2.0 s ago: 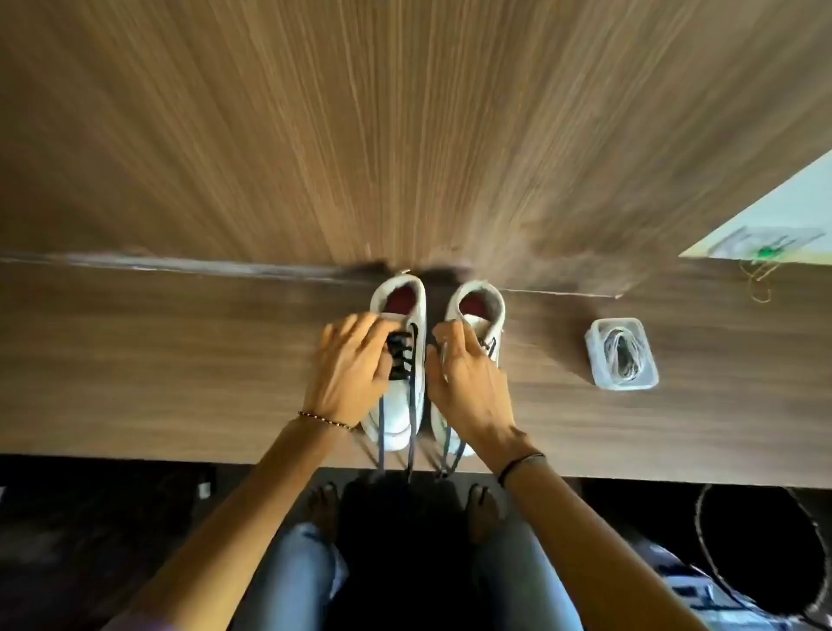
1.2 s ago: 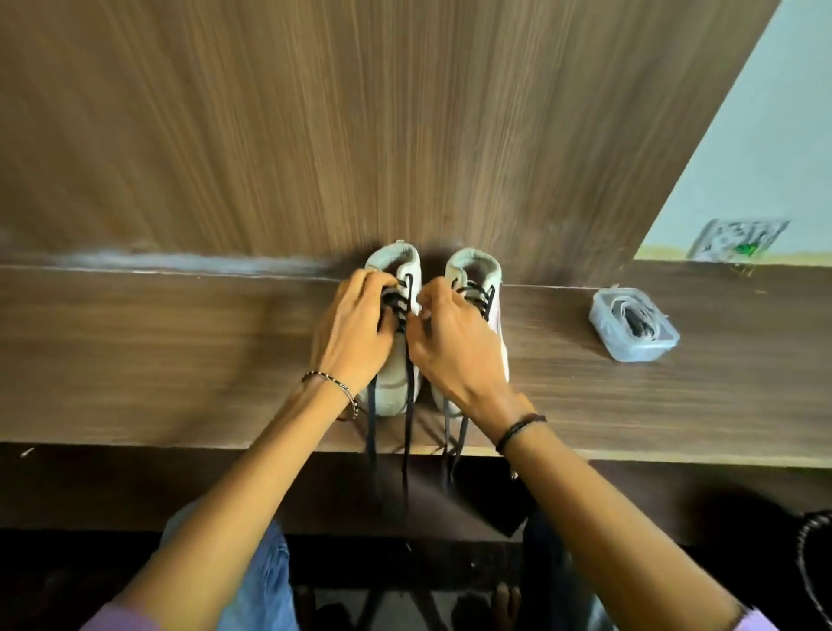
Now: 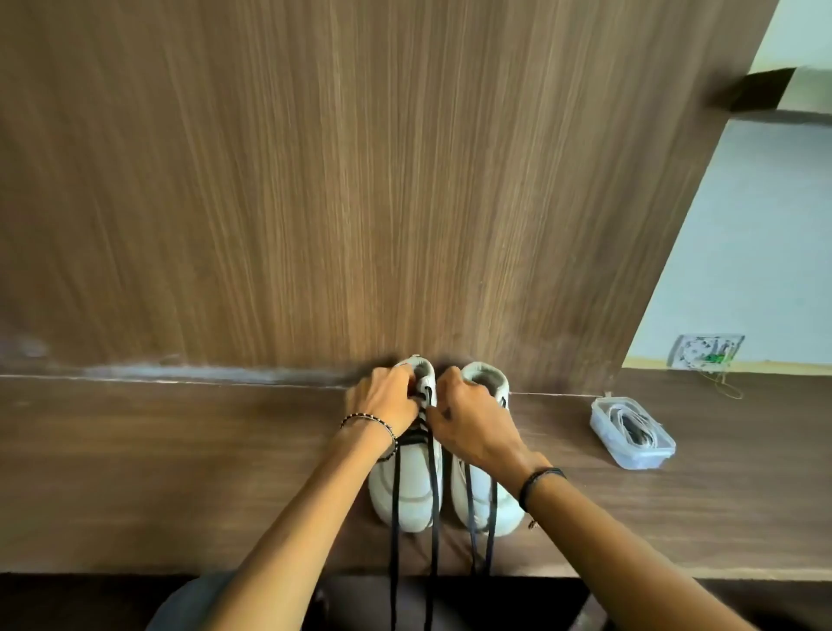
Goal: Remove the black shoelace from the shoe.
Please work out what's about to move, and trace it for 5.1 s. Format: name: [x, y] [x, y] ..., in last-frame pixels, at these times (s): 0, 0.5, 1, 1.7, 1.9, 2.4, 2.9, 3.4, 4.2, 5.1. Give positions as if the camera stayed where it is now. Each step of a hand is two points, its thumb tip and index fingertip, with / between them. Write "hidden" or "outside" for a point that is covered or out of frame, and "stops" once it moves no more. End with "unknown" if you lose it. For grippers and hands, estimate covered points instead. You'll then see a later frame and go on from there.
left hand: [412, 394]/[426, 373] [408, 389]/[415, 381] [376, 383]/[401, 364] [378, 374]/[405, 375] [381, 376]/[405, 379] [384, 375]/[406, 376] [394, 367]/[403, 382] [403, 370]/[406, 374] stops
right hand: [430, 403]/[441, 392] [435, 385]/[434, 381] [415, 379]/[412, 372] [421, 378]/[416, 395] [411, 387]/[404, 387] [428, 376]/[421, 385] [419, 386]/[404, 377] [454, 379]/[446, 387] [432, 369]/[433, 376] [411, 397]/[407, 389]

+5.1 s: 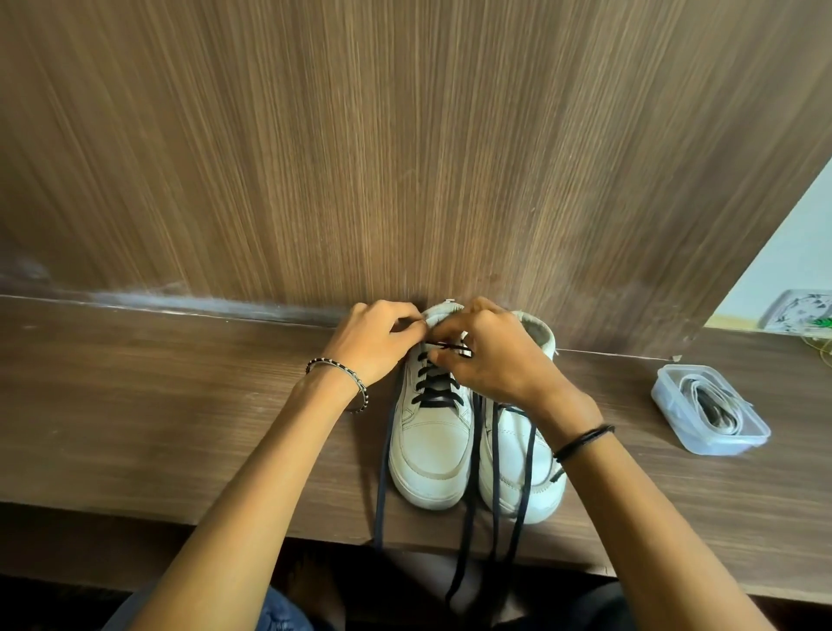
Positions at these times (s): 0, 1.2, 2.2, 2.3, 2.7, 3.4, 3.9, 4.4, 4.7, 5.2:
left hand: [422, 316]/[430, 330] [423, 318]/[430, 325] [423, 317]/[430, 330] [424, 317]/[430, 332] [426, 320]/[431, 330] [418, 298]/[430, 325] [428, 319]/[426, 336] [431, 326]/[432, 335] [440, 345]/[446, 349] [430, 337]/[434, 350]
right hand: [432, 351]/[428, 341] [436, 342]/[434, 337] [443, 326]/[443, 334] [465, 311]/[464, 317] [497, 286]/[482, 298] [455, 324]/[457, 336] [481, 299]/[478, 315] [495, 286]/[480, 301] [506, 277]/[489, 295] [467, 336]/[441, 322]

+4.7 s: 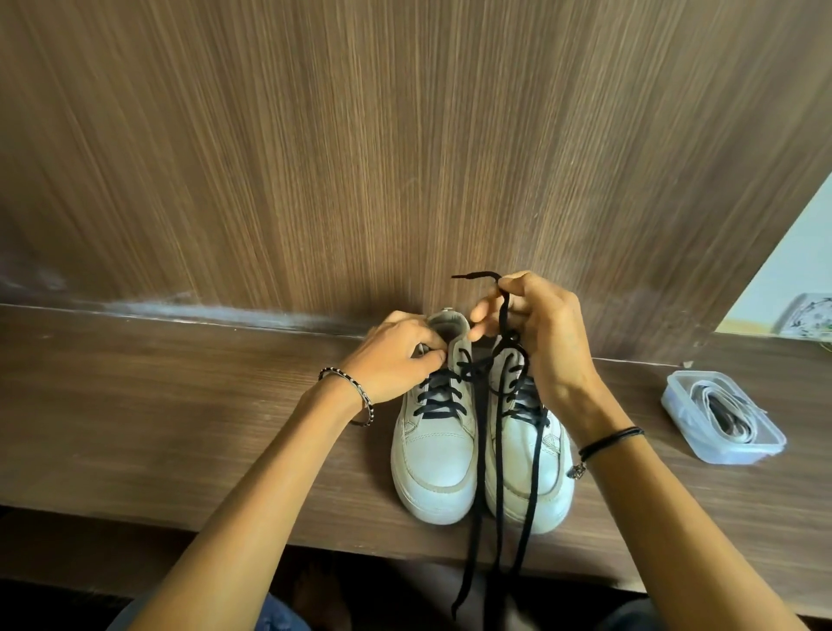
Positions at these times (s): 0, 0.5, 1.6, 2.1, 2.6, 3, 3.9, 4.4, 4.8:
black shoelace: [445, 392] [438, 394] [423, 387] [423, 394] [421, 389] [429, 393] [435, 402] stops
white sneaker: [437, 419] [432, 419] [416, 412] [412, 413] [412, 413] [416, 414] [427, 426] stops
left hand: [443, 351]/[450, 356] [434, 344]/[438, 357] [403, 310]/[403, 314] [436, 343]/[450, 330] [404, 299]/[411, 311] [450, 334]/[452, 338] [446, 305]/[441, 317] [432, 308]/[443, 322] [397, 297]/[410, 311]
right hand: [507, 283]/[491, 302] [470, 343]/[444, 328] [473, 347]/[454, 340] [475, 350]/[456, 340] [465, 352]/[460, 345] [470, 350]/[471, 351] [489, 348]/[472, 358] stops

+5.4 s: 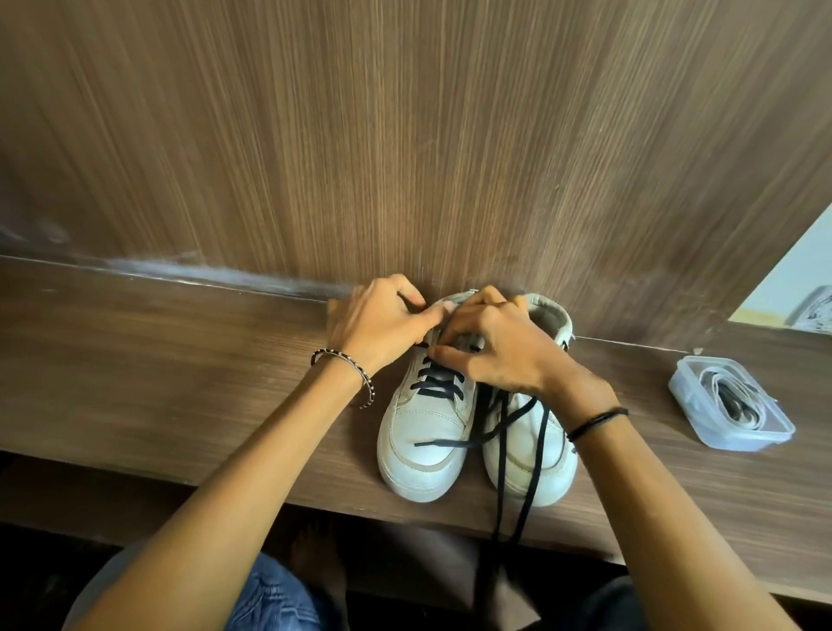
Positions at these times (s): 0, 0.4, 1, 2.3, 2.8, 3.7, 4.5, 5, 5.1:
left hand: [454, 297]/[421, 311] [441, 309]/[425, 323] [432, 310]/[418, 327] [436, 305]/[428, 323] [440, 309]/[431, 325] [440, 312]/[447, 307] [446, 321]/[452, 315] [446, 317]/[465, 316] [449, 320]/[465, 315]
right hand: [430, 351]/[436, 356] [451, 323]/[458, 341] [438, 341]/[433, 347] [453, 302]/[453, 338] [473, 272]/[477, 299] [504, 271]/[510, 265] [448, 351]/[443, 352] [476, 293]/[469, 311] [497, 275]/[486, 281]

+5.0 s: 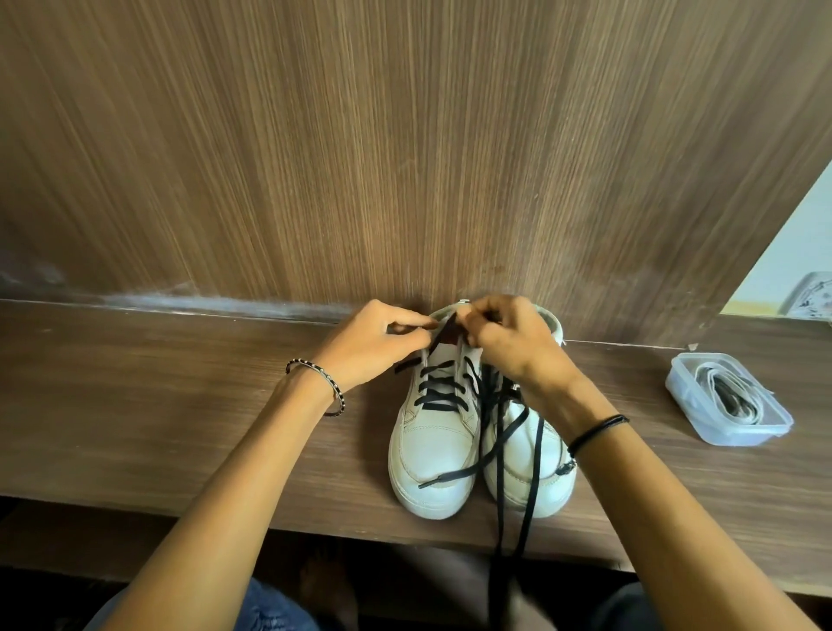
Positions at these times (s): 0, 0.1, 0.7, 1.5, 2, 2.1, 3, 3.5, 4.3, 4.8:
left hand: [436, 332]/[454, 330] [438, 335]/[454, 328] [438, 332]/[445, 330] [460, 348]/[438, 368] [407, 311]/[406, 318] [421, 307]/[419, 324] [443, 350]/[438, 355] [405, 291]/[405, 297] [407, 293]/[421, 309] [432, 289]/[421, 313]
right hand: [463, 306]/[458, 324] [484, 286]/[472, 294] [506, 266]/[507, 289] [473, 287]/[463, 348] [475, 287]/[467, 350] [475, 286]/[471, 352] [485, 335]/[467, 322] [460, 334]/[471, 348] [479, 314]/[474, 344] [477, 313]/[478, 344]

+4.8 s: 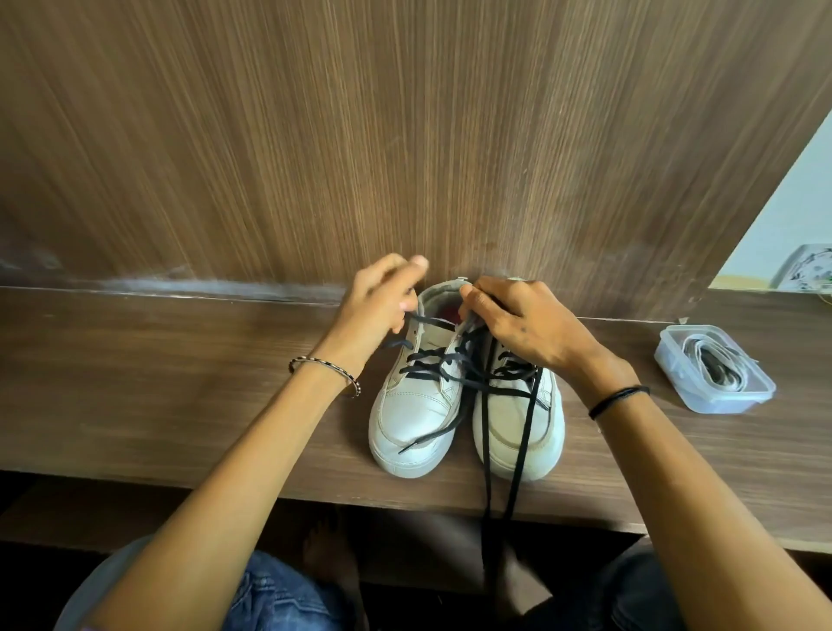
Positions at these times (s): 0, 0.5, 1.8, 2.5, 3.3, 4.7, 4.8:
left hand: [423, 264]/[412, 288] [445, 316]/[432, 342] [428, 311]/[464, 317] [453, 316]/[441, 338] [397, 255]/[396, 288] [421, 301]/[432, 300] [421, 301]/[432, 298]
right hand: [467, 287]/[469, 318] [465, 288]/[466, 318] [466, 289]/[464, 318] [462, 290]/[470, 319] [437, 333]/[445, 336] [436, 344]/[426, 331] [434, 342]/[423, 338]

